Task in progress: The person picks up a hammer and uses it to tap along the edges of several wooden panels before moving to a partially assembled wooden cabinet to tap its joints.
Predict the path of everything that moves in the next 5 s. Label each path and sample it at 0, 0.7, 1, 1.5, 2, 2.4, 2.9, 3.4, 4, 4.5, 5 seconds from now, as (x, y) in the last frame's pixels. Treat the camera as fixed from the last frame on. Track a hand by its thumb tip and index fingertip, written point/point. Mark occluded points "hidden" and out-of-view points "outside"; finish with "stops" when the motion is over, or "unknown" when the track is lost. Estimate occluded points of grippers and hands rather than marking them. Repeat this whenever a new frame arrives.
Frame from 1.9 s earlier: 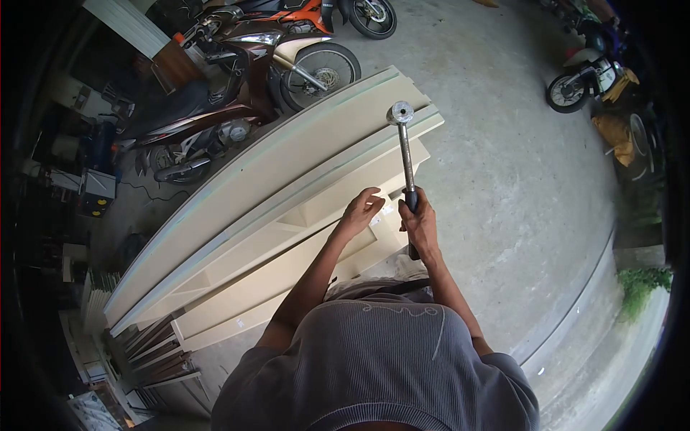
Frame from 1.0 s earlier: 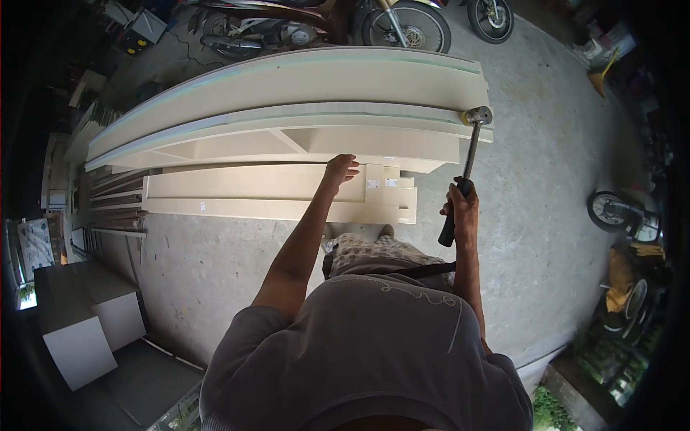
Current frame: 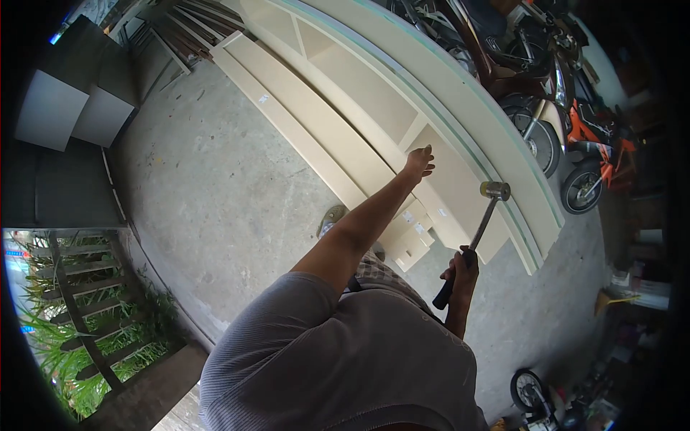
mallet hammer with metal shaft and black grip: (477, 239) (491, 262) (489, 262) (497, 258) (499, 263) (508, 292) (472, 363) (487, 382) (541, 360) (574, 320) (587, 259)
left hand: (429, 145)/(429, 151) (465, 120)/(452, 138) (460, 120)/(451, 137) (421, 159)/(417, 164) (308, 255)/(306, 261) (352, 251)/(351, 252) (295, 355)/(296, 357) (329, 344)/(326, 343) (427, 332)/(421, 333) (457, 312)/(452, 316) (503, 278)/(498, 281)
right hand: (459, 254)/(462, 248) (473, 273)/(476, 268) (472, 272)/(473, 268) (480, 269)/(481, 262) (485, 274)/(485, 267) (494, 301)/(495, 293) (461, 369)/(462, 362) (476, 388)/(477, 381) (533, 367)/(533, 362) (566, 331)/(566, 326) (585, 273)/(582, 267)

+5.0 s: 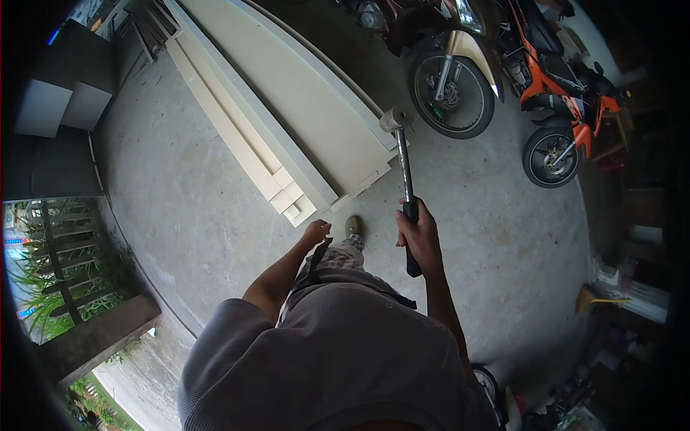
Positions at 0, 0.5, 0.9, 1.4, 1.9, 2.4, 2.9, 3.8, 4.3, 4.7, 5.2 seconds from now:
mallet hammer with metal shaft and black grip: (409, 189) (430, 179) (468, 182) (517, 144) (516, 127) (501, 87) (469, 65) outside outside outside outside
left hand: (329, 225)/(328, 229) (322, 226)/(320, 229) (335, 219)/(332, 221) (410, 198)/(403, 202) (454, 161)/(448, 167) (431, 74)/(420, 63) (379, 46)/(365, 28) (357, 37)/(349, 36) (351, 31)/(345, 31) (352, 32)/(345, 32) (342, 32)/(334, 33)
right hand: (400, 214)/(403, 205) (423, 204)/(422, 197) (462, 201)/(460, 197) (521, 159)/(516, 158) (522, 138)/(516, 139) (508, 100)/(503, 100) (482, 78)/(476, 79) outside outside outside outside

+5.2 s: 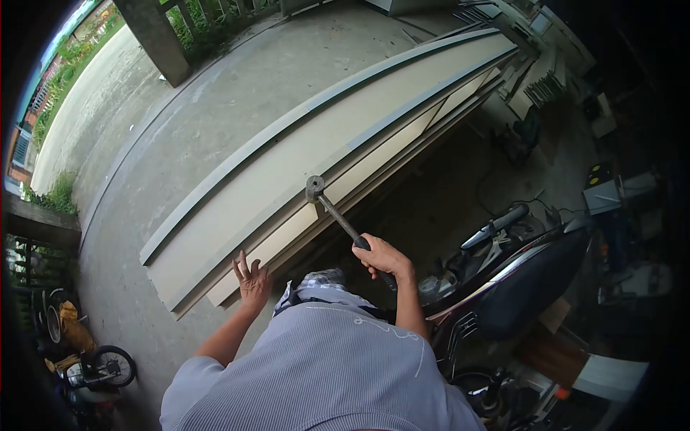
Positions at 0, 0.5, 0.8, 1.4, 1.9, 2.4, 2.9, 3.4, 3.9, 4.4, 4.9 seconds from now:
mallet hammer with metal shaft and black grip: (351, 232) (356, 209) (363, 206) (371, 198) (382, 195) (427, 159) (428, 149) (431, 153) (459, 147) (511, 132) (520, 122)
left hand: (269, 277)/(266, 269) (279, 263)/(272, 256) (282, 258)/(273, 252) (288, 256)/(280, 246) (314, 256)/(303, 247) (319, 246)/(318, 251) (318, 237)/(316, 242) (320, 223)/(314, 229) (365, 155)/(356, 159) (422, 125)/(413, 128) (445, 128)/(437, 131)
right hand: (355, 249)/(361, 252) (370, 225)/(372, 225) (376, 219)/(378, 218) (387, 209)/(385, 207) (402, 204)/(393, 194) (427, 173)/(426, 172) (427, 161)/(424, 163) (432, 165)/(432, 168) (463, 156)/(458, 162) (516, 141)/(509, 144) (525, 130)/(520, 132)

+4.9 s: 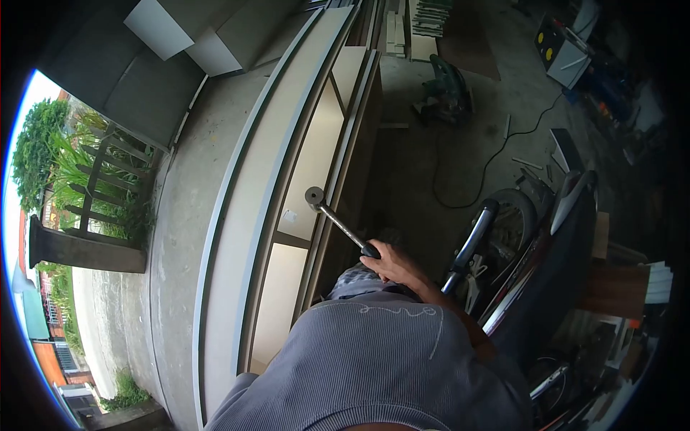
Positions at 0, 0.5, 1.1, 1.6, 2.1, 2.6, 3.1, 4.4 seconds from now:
mallet hammer with metal shaft and black grip: (355, 238) (348, 96) (338, 76) (334, 46) (335, 18) (367, 14) (349, 33) (306, 137)
left hand: (297, 278)/(298, 278) (327, 208)/(328, 212) (343, 63)/(346, 69) (341, 34)/(343, 42) (345, 7)/(351, 13) (370, 7)/(373, 14) (347, 25)/(354, 28) (290, 143)/(295, 140)
right hand: (363, 258)/(369, 248) (349, 105)/(355, 111) (337, 87)/(339, 79) (335, 64)/(340, 50) (348, 51)/(351, 55) (377, 29)/(378, 32) (383, 33)/(382, 36) (336, 114)/(334, 116)

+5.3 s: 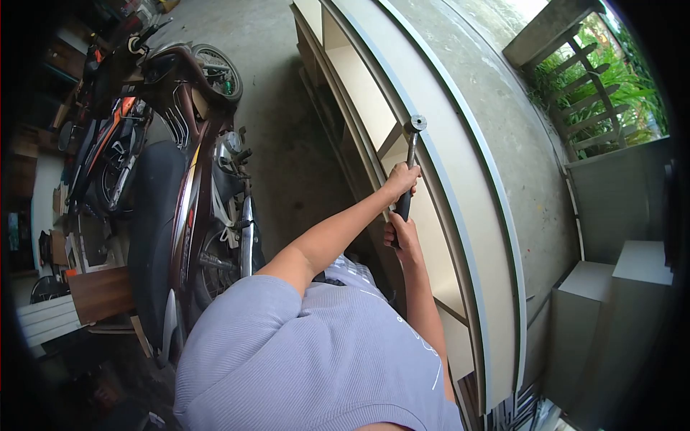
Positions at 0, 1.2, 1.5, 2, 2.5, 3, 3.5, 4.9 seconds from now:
mallet hammer with metal shaft and black grip: (409, 179) (311, 10) outside (315, 7) (302, 60) (333, 62) (375, 132) (450, 335)
left hand: (417, 169)/(418, 178) (326, 6)/(327, 11) outside (324, 3)/(326, 8) (314, 58)/(315, 64) (347, 57)/(343, 65) (389, 135)/(381, 142) (448, 343)/(441, 340)
right hand: (389, 215)/(395, 220) (297, 21)/(302, 25) (298, 5)/(303, 9) (302, 17)/(308, 22) (294, 68)/(299, 72) (312, 80)/(320, 91) (337, 150)/(338, 160) (426, 327)/(419, 327)

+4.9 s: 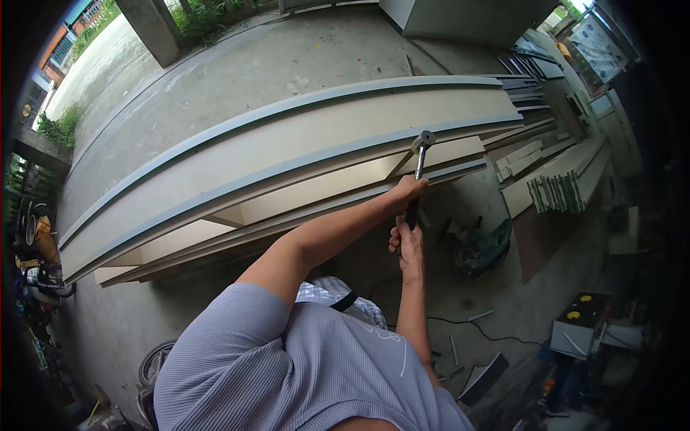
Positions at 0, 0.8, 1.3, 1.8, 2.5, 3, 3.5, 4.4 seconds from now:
mallet hammer with metal shaft and black grip: (416, 183) (238, 236) (200, 257) (135, 288) (91, 289) (85, 279) (72, 293) (60, 321)
left hand: (427, 182)/(422, 190) (243, 222)/(250, 227) (205, 241)/(211, 246) unknown
right hand: (399, 217)/(400, 221) (261, 276)/(267, 272) (214, 297)/(222, 294) (153, 313)/(158, 310) (100, 305)/(102, 301) (91, 289)/(95, 282) (76, 298)/(78, 289) (62, 327)/(65, 325)

